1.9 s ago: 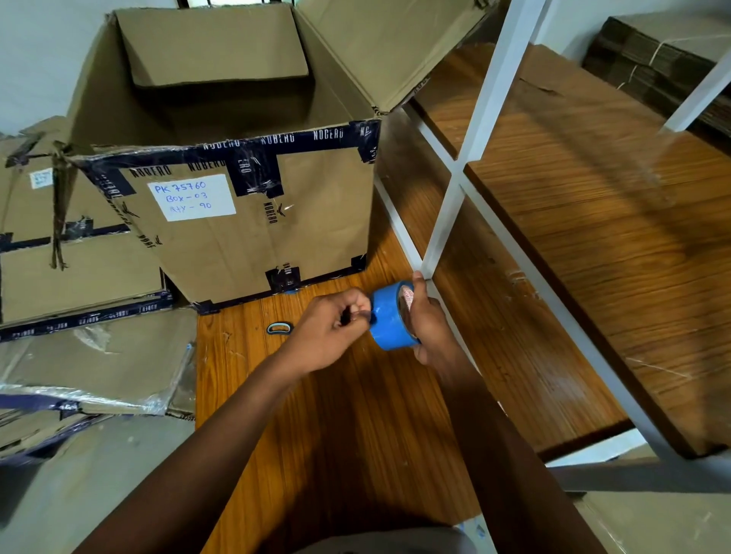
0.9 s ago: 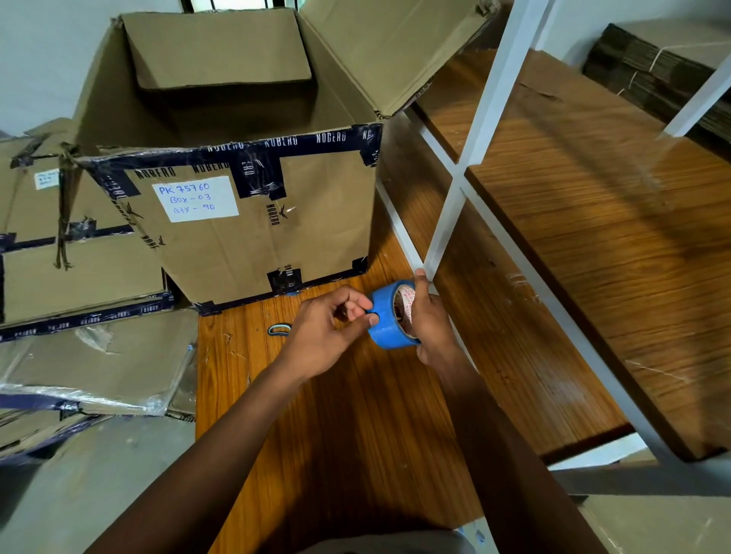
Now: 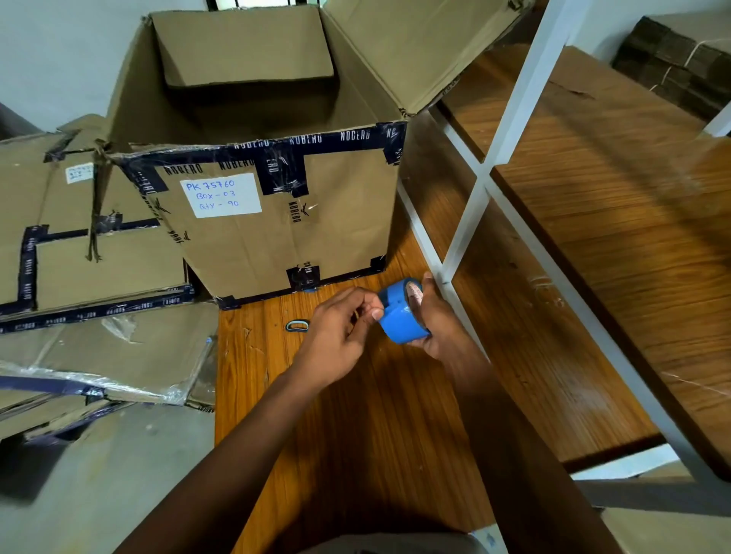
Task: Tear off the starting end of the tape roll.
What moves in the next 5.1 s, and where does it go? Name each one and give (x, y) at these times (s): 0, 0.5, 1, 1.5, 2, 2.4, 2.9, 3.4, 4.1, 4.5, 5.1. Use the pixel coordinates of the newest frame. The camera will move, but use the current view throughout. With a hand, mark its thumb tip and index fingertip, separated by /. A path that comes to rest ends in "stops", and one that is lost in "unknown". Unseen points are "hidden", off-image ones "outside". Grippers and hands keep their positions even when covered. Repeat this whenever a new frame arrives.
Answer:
blue tape roll: (402, 311) (391, 313) (389, 318) (390, 330) (390, 341) (392, 344) (395, 353) (390, 360) (396, 361) (397, 361) (405, 369)
clear tape strip with blue print: hidden hidden (370, 293) (383, 286) (392, 296) (401, 304) (405, 324) (398, 321) (398, 320) (408, 323) (412, 325)
left hand: (377, 312)/(379, 311) (366, 298)/(359, 301) (358, 291)/(350, 294) (378, 267)/(362, 267) (394, 275)/(377, 271) (403, 285)/(387, 284) (401, 303)/(393, 302) (399, 307)/(386, 301) (404, 303)/(397, 295) (412, 305)/(412, 295) (406, 298)/(409, 298)
right hand: (427, 272)/(401, 302) (401, 292)/(390, 305) (400, 331)/(394, 330) (402, 340)/(396, 338) (413, 353)/(415, 346) (406, 358)/(406, 353) (408, 366)/(405, 360) (398, 375)/(403, 376) (422, 332)/(412, 296) (400, 331)/(408, 308) (403, 308)/(407, 304)

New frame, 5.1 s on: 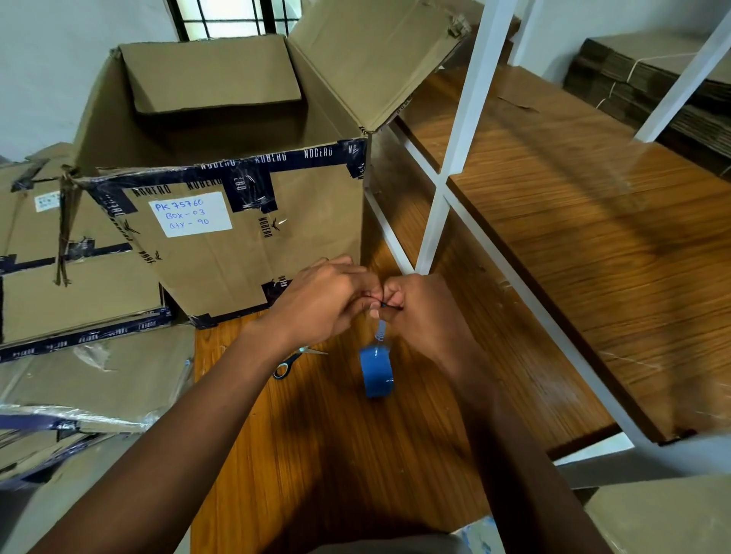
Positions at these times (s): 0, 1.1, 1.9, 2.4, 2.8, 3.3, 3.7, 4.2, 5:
blue tape roll: (376, 370) (362, 371) (361, 375) (367, 376) (365, 376) (367, 377) (369, 379) (362, 397) (362, 397)
black-handled scissors: (296, 355) (292, 352) (273, 365) (286, 343) (326, 355) (345, 358) (344, 357) (332, 345) (299, 372)
clear tape strip with blue print: (380, 327) (367, 328) (367, 333) (372, 334) (371, 334) (376, 334) (376, 336) (380, 321) (368, 358)
left hand: (373, 302)/(376, 301) (277, 366)/(275, 338) (268, 375)/(256, 355) (281, 364)/(273, 323) (311, 375)/(318, 331) (332, 371)/(341, 334) (326, 359)/(331, 343) (319, 356)/(320, 344) (273, 363)/(275, 358)
right hand: (371, 311)/(375, 307) (357, 312)/(360, 306) (358, 319)/(360, 312) (365, 319)/(365, 312) (364, 316)/(366, 309) (366, 317)/(369, 311) (365, 318)/(368, 313) (379, 297)/(381, 293) (356, 404)/(374, 339)

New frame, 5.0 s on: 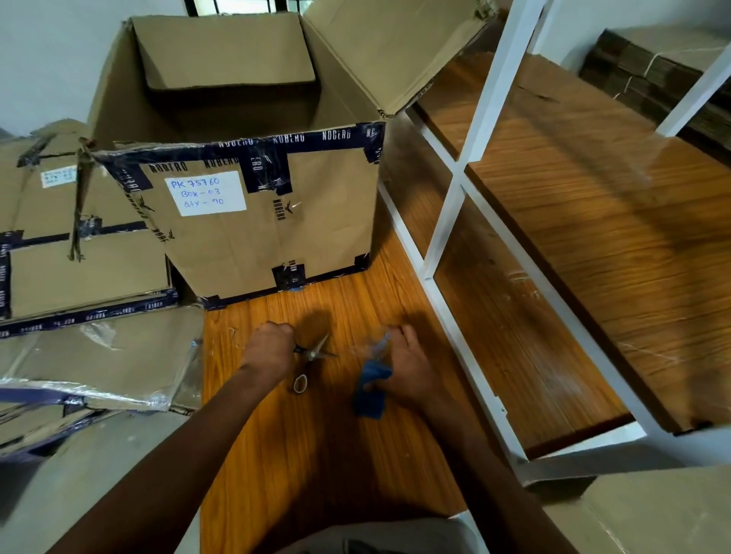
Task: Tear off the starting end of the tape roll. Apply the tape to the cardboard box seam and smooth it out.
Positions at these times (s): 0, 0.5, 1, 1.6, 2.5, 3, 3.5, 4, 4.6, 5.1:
black-handled scissors: (308, 356) (324, 351) (313, 352) stops
clear tape strip with blue print: (378, 344) (391, 332) (394, 324) (378, 267) (331, 207) (326, 232) (329, 227) (321, 215) (302, 217) (316, 192)
left hand: (282, 346)/(284, 342) (317, 353)/(316, 354) (346, 371)/(351, 372) (319, 299)/(331, 298) (301, 234)/(292, 225) (279, 243)/(270, 235) (274, 220)/(273, 209) (287, 194)/(285, 182) (298, 175)/(293, 153) (292, 143)/(289, 127)
right hand: (365, 388)/(384, 326) (381, 365)/(400, 307) (385, 350)/(405, 300) (399, 261)/(399, 240) (374, 193)/(369, 191) (388, 208)/(364, 219) (390, 229)/(389, 221) (368, 265)/(402, 193) (273, 297)/(342, 209) (316, 239)/(321, 228)

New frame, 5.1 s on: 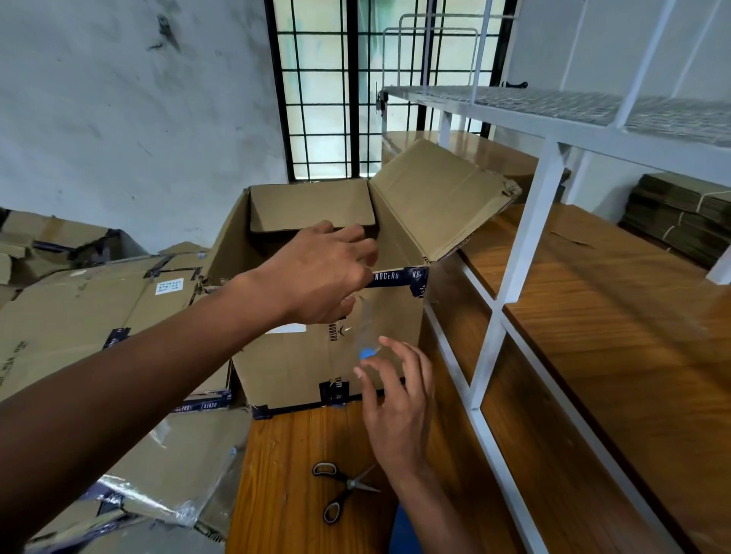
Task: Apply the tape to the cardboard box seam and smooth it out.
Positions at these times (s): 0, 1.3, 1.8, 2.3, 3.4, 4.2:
clear tape strip with blue print: (364, 331) (350, 331) (356, 335) (372, 338) (341, 322) (344, 317)
left hand: (348, 293)/(348, 281) (345, 291)/(341, 284) (329, 318)/(335, 291) (327, 341)/(331, 308) (283, 338)/(343, 340) (310, 343)/(315, 347)
right hand: (361, 369)/(366, 359) (347, 355)/(356, 339) (377, 360)/(384, 355) (417, 336)/(423, 329) (355, 309)/(362, 297) (362, 304)/(364, 294)

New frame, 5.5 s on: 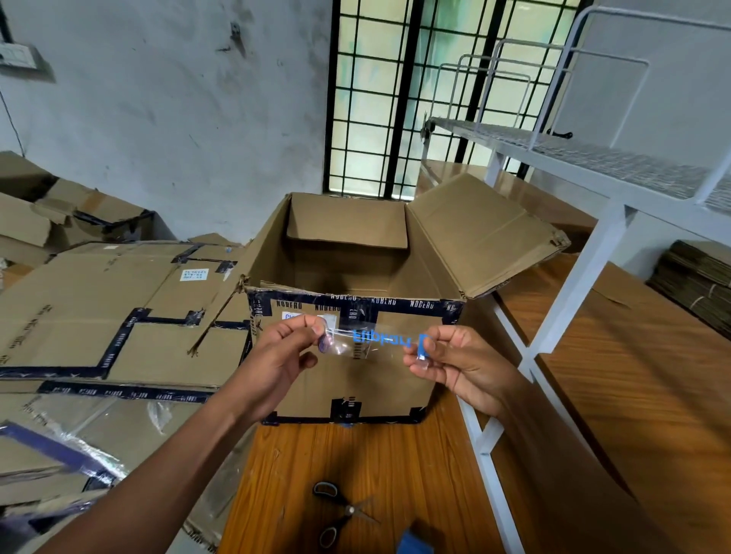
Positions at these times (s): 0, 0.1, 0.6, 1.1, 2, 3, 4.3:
clear tape strip with blue print: (376, 340) (377, 341) (383, 343) (363, 348) (328, 283) (304, 285) (308, 295)
left hand: (322, 326)/(324, 338) (324, 325)/(326, 336) (331, 329)/(332, 340) (314, 324)/(314, 337) (281, 271)/(283, 275) (269, 275)/(271, 274) (273, 282)/(275, 283)
right hand: (423, 345)/(413, 346) (425, 348)/(414, 346) (429, 349)/(409, 346) (409, 379)/(393, 367) (373, 290)/(372, 287) (338, 292)/(339, 289) (341, 297)/(339, 298)

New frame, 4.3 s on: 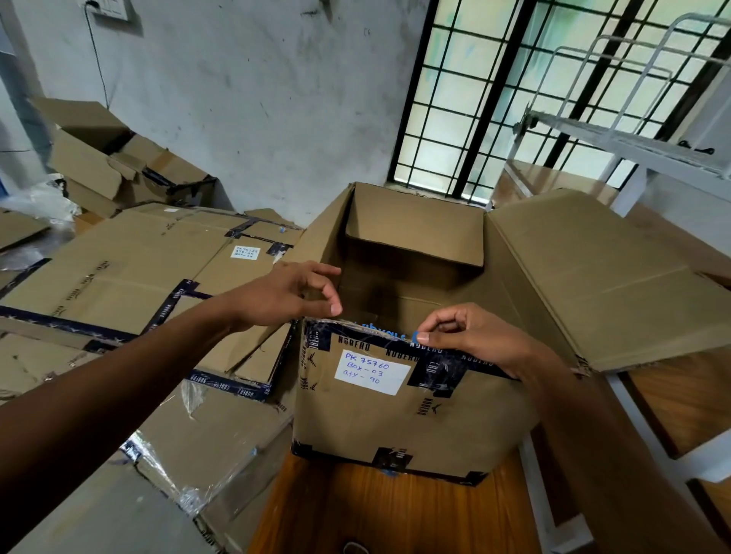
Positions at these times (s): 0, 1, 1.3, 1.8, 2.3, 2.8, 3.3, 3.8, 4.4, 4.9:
clear tape strip with blue print: (382, 331) (372, 326) (371, 329) (370, 337) (373, 337) (371, 340) (365, 334) (367, 340) (367, 328) (371, 331)
left hand: (341, 308)/(342, 309) (334, 307)/(335, 310) (332, 311)/(334, 314) (324, 328)/(330, 327) (325, 331)/(329, 327) (321, 337)/(321, 333) (307, 337)/(327, 329) (315, 337)/(327, 340) (330, 339)/(339, 339) (316, 353)/(320, 347)
right hand: (422, 340)/(418, 339) (409, 331)/(403, 331) (410, 338)/(404, 336) (413, 352)/(413, 349) (416, 350)/(417, 345) (416, 352)/(421, 350) (421, 370)/(403, 351) (423, 370)/(392, 356) (425, 366)/(397, 357) (427, 380)/(401, 370)

